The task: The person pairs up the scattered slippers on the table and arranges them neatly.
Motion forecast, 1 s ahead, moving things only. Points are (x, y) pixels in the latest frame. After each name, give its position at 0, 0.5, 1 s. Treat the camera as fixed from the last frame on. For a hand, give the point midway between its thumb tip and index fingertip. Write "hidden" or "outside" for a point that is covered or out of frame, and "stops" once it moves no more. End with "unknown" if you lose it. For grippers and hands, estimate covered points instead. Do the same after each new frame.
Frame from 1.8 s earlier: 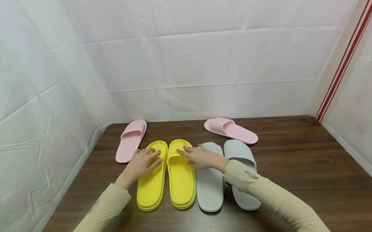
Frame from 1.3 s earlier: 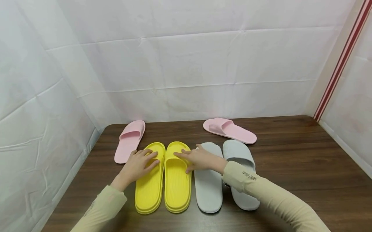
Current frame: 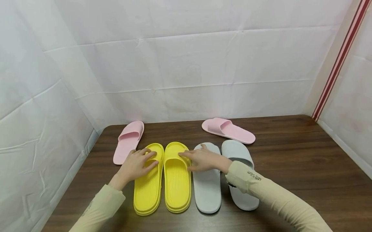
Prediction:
right hand: (180, 160) (186, 154) (196, 146)

